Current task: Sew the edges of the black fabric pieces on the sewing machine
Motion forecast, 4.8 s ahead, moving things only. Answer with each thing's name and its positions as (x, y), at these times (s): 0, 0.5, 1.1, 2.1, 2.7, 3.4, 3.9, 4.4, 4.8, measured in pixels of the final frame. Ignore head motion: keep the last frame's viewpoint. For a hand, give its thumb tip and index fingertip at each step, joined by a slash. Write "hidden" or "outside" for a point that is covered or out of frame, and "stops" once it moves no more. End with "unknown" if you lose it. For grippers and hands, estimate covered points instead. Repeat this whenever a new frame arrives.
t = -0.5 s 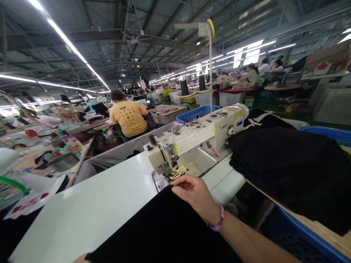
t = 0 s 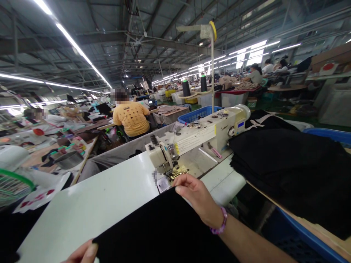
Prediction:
black fabric piece: (159, 234) (149, 241) outside (157, 258) outside outside (161, 262) (163, 262) outside
right hand: (177, 188)/(177, 187) (175, 192)/(175, 192) (165, 210)/(163, 203) (162, 216)/(165, 216) (161, 204)/(166, 200) (167, 201)/(160, 208) (167, 202)/(162, 204) stops

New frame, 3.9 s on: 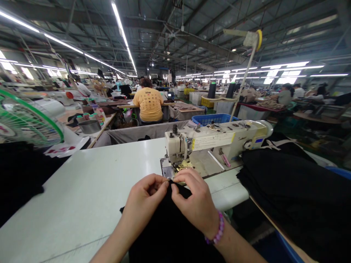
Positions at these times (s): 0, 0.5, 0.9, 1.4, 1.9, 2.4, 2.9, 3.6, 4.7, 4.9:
black fabric piece: (166, 230) (167, 231) (166, 231) (167, 225) (172, 227) (172, 227) (173, 227) (172, 224) (176, 227) (177, 226)
left hand: (169, 184)/(168, 187) (170, 188)/(170, 192) (171, 187)/(171, 188) (166, 184)/(170, 186) (168, 185)/(171, 189) (167, 185)/(170, 190) (171, 185)/(171, 193) (169, 177)/(166, 191) (174, 189)/(174, 191) (175, 187)/(174, 190)
right hand: (179, 185)/(175, 185) (179, 186)/(176, 188) (180, 186)/(177, 187) (178, 181)/(172, 182) (173, 188)/(174, 190) (173, 184)/(176, 189) (171, 188)/(176, 192) (176, 184)/(175, 189) (177, 192)/(182, 190) (178, 188)/(181, 187)

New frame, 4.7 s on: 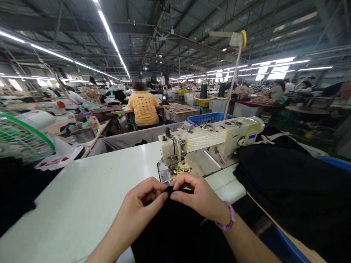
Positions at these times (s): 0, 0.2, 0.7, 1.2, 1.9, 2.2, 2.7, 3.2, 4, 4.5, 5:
black fabric piece: (170, 232) (172, 231) (168, 226) (156, 210) (152, 206) (113, 215) (157, 213) (162, 205) (156, 197) (153, 179) (148, 167)
left hand: (167, 194)/(168, 195) (168, 191)/(168, 194) (164, 198)/(165, 201) (138, 193)/(139, 194) (127, 186)/(129, 184) unknown
right hand: (170, 196)/(176, 194) (171, 192)/(175, 191) (179, 182)/(179, 185) (196, 171)/(199, 172) (196, 175)/(198, 173) (183, 209)/(187, 201) (193, 236)/(185, 231) (197, 223)/(190, 222) (192, 220)/(185, 218) (181, 194)/(180, 195) (176, 181)/(174, 180)

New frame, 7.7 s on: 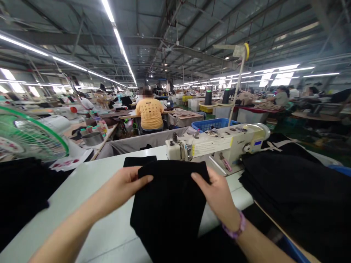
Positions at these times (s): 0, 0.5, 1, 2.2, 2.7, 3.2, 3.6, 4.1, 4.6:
black fabric piece: (170, 205) (152, 210) (159, 231) (164, 221) (162, 222) (163, 224) (162, 224) (152, 226) (158, 215)
right hand: (190, 175)/(188, 174) (203, 207)/(211, 196) (182, 200)/(184, 205) (182, 185)/(182, 184) (186, 185)/(185, 179) (189, 182)/(189, 180) (190, 185)/(189, 180) (187, 184)/(188, 184) (187, 182)/(189, 180)

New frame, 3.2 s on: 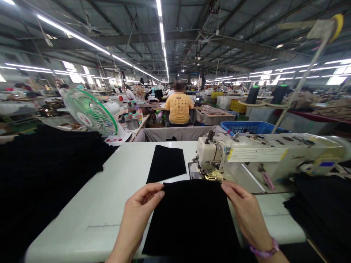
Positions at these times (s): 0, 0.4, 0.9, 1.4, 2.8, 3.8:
black fabric piece: (191, 219) (190, 219) (185, 218) (193, 209) (197, 206) (186, 166)
left hand: (164, 192)/(161, 187) (162, 189)/(159, 189) (159, 187)/(149, 188) (156, 178)/(148, 180) (203, 179)/(203, 176) (202, 184)/(207, 185)
right hand: (221, 186)/(219, 183) (222, 189)/(220, 184) (221, 188)/(221, 187) (221, 186)/(222, 184) (229, 237)/(221, 234) (209, 186)/(206, 185)

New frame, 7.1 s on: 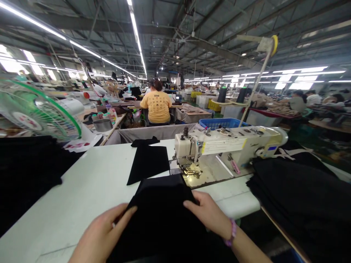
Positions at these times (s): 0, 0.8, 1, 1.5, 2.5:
black fabric piece: (162, 219) (160, 213) (164, 216) (167, 213) (165, 201)
left hand: (138, 201)/(136, 208) (140, 194)/(137, 195) (138, 198)/(135, 196) (136, 192)/(136, 192) unknown
right hand: (185, 201)/(185, 208) (182, 179)/(182, 180) (187, 183)/(187, 182) (199, 181)/(198, 179) (198, 177)/(197, 175)

